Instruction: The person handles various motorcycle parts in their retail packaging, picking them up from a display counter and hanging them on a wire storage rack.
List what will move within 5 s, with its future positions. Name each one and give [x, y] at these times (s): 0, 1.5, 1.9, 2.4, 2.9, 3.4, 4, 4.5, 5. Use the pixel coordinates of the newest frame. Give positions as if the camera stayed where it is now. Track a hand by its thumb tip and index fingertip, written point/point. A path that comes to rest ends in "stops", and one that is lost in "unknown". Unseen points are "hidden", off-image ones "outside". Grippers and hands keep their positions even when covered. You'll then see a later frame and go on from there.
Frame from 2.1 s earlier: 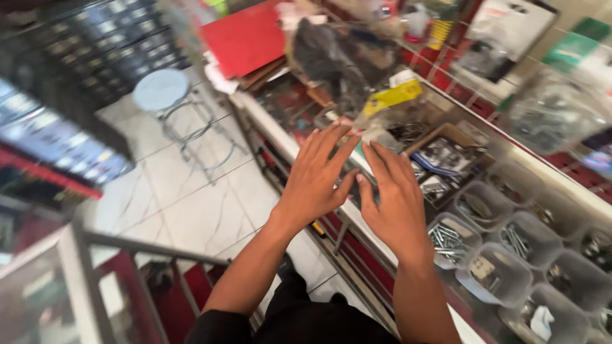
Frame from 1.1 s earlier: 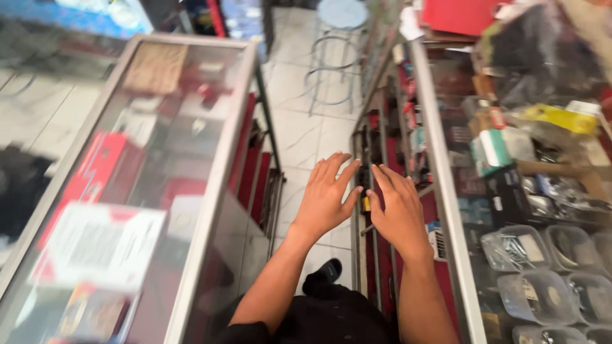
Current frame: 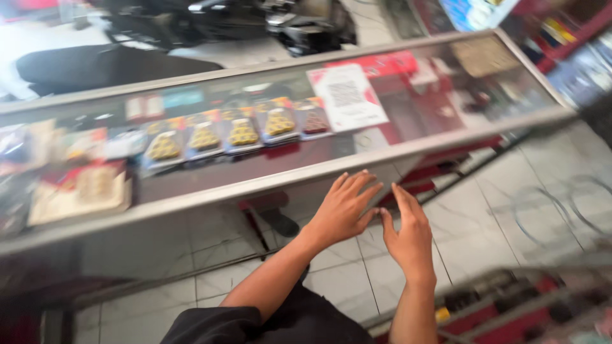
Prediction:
left hand: [375, 212]/[380, 185] [75, 257]/[59, 231] outside outside [1, 214]/outside outside outside outside outside
right hand: [384, 209]/[394, 183] [88, 251]/[75, 223] [11, 255]/outside outside [5, 207]/outside outside outside outside outside

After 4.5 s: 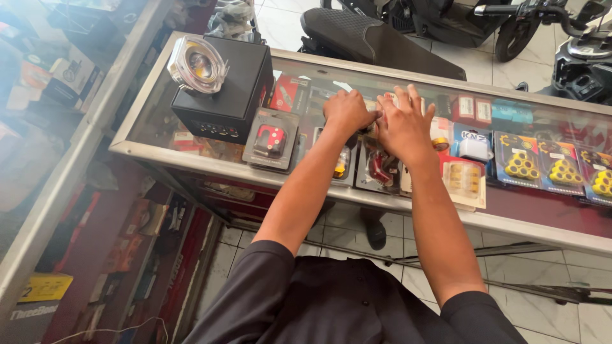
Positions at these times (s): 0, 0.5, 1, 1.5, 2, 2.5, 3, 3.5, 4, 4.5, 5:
yellow and black ANOM switch blister pack: [363, 119] [361, 119] [358, 119] [345, 99] [361, 66] [391, 111] [460, 167] [589, 225] outside outside outside
left hand: [380, 115]/[354, 101] [383, 114]/[350, 105] [381, 115]/[339, 96] [366, 105]/[319, 83] [376, 87]/[341, 30] [419, 122]/[390, 63] [488, 192]/[470, 122] outside/[590, 172] outside outside outside
right hand: [383, 118]/[382, 99] [382, 127]/[380, 105] [384, 127]/[381, 106] [380, 127]/[382, 105] [378, 120]/[388, 89] [395, 152]/[421, 119] [471, 204]/[500, 180] [602, 270]/outside outside outside outside

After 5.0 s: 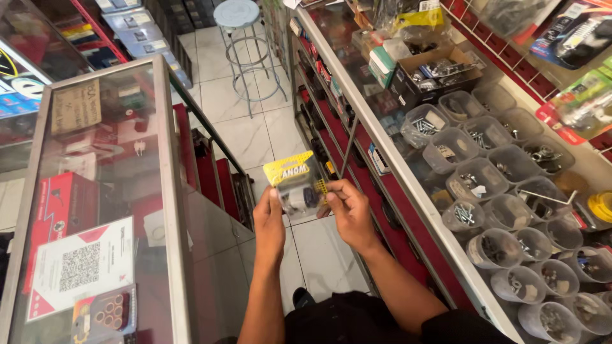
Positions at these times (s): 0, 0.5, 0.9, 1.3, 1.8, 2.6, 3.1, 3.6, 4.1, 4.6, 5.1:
yellow and black ANOM switch blister pack: [297, 186] [291, 156] [296, 105] [335, 55] [380, 41] outside outside outside outside outside outside
left hand: [274, 192]/[289, 191] [268, 161]/[273, 163] [276, 109]/[280, 113] [317, 56]/[318, 62] [364, 35]/[365, 41] outside outside outside outside outside outside
right hand: [329, 194]/[324, 191] [314, 170]/[311, 167] [317, 117]/[314, 115] [355, 65]/[352, 64] [395, 56]/[392, 53] outside outside outside outside outside outside

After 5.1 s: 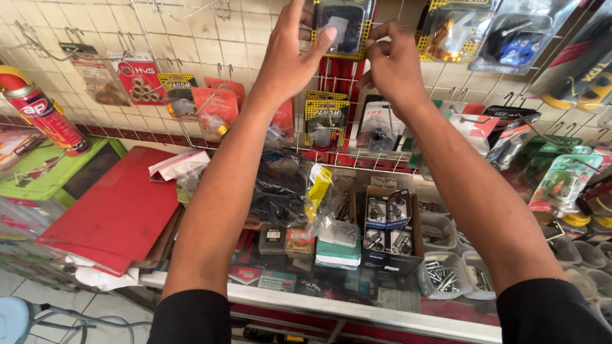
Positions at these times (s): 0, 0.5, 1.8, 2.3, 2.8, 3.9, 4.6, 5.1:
yellow and black ANOM switch blister pack: [341, 22] [342, 26] [335, 49] [335, 49] hidden hidden hidden hidden
left hand: [335, 33]/outside [343, 35]/[325, 2] [320, 105]/[287, 52] [259, 204]/[242, 160] [215, 271]/[190, 240] outside unknown
right hand: [369, 43]/[370, 42] [348, 47]/[379, 6] [339, 131]/[367, 71] [272, 231]/[274, 184] [223, 290]/[213, 249] outside unknown

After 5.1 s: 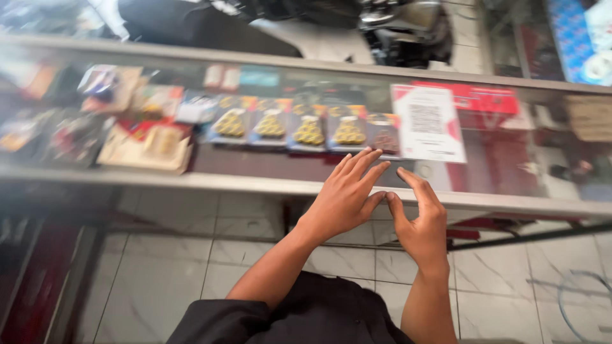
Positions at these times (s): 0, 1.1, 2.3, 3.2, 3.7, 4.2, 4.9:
red and cream blister pack with blue part: [111, 88] [111, 88] [111, 88] [111, 88] [111, 88] [109, 84] [130, 87]
left hand: [381, 194]/[386, 163] [256, 217]/[233, 198] [99, 241]/[67, 221] outside [14, 125]/outside [68, 76]/[59, 58] [98, 80]/[87, 77]
right hand: [390, 194]/[401, 170] [267, 214]/[254, 191] [104, 238]/[84, 214] [8, 176]/outside [56, 121]/[50, 95] [76, 94]/[96, 72] [64, 95]/[89, 72]

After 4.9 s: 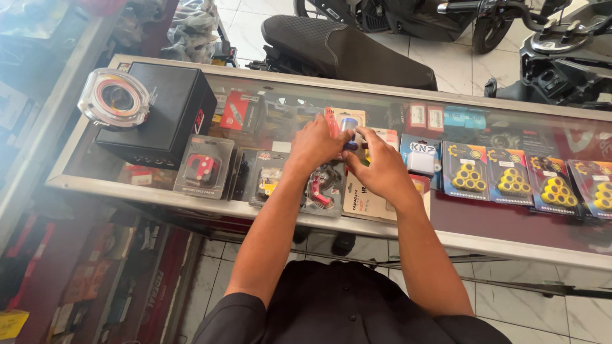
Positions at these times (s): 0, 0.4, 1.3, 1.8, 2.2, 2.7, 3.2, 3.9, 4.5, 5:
red and cream blister pack with blue part: [345, 132] [342, 125] [376, 164] [425, 202] [522, 256] outside outside outside outside outside
left hand: [351, 134]/[323, 126] [346, 129]/[320, 109] [367, 189]/[348, 126] [415, 228]/[410, 161] [526, 289]/[530, 217] outside outside outside outside outside
right hand: [344, 156]/[358, 129] [346, 154]/[357, 127] [376, 188]/[398, 150] [428, 233]/[460, 201] [538, 296]/[576, 270] outside outside outside outside outside

